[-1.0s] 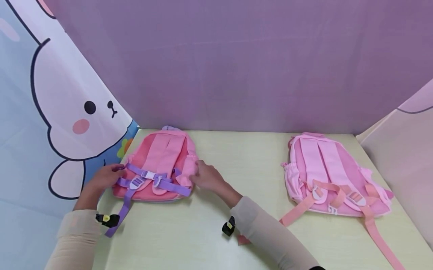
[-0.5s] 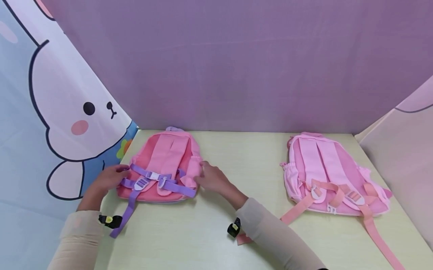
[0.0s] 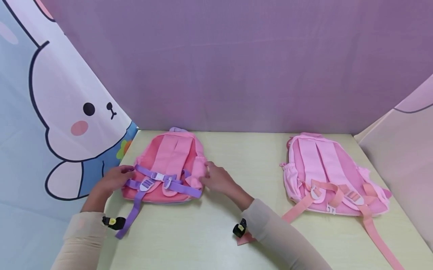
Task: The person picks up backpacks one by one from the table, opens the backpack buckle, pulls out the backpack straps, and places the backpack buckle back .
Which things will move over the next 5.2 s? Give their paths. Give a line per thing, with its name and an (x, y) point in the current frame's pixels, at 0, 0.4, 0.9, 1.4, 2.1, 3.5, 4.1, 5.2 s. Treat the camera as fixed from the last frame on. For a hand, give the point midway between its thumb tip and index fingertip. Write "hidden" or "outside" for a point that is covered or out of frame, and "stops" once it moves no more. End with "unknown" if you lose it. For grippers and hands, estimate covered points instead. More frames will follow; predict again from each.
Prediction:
pink backpack with purple straps: (168, 168) (173, 169) (181, 169) (192, 169) (212, 169) (234, 168) stops
left hand: (131, 172) (137, 172) (146, 172) (157, 172) (178, 172) (204, 167) (223, 174) (226, 177)
right hand: (201, 170) (206, 170) (215, 171) (226, 172) (248, 172) (267, 162) (235, 171) (234, 179)

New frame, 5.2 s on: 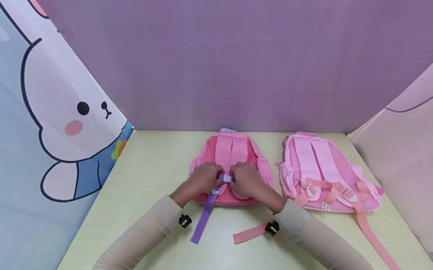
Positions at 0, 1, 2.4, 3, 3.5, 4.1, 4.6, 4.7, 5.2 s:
left hand: (222, 179) (225, 170) stops
right hand: (230, 181) (231, 171) stops

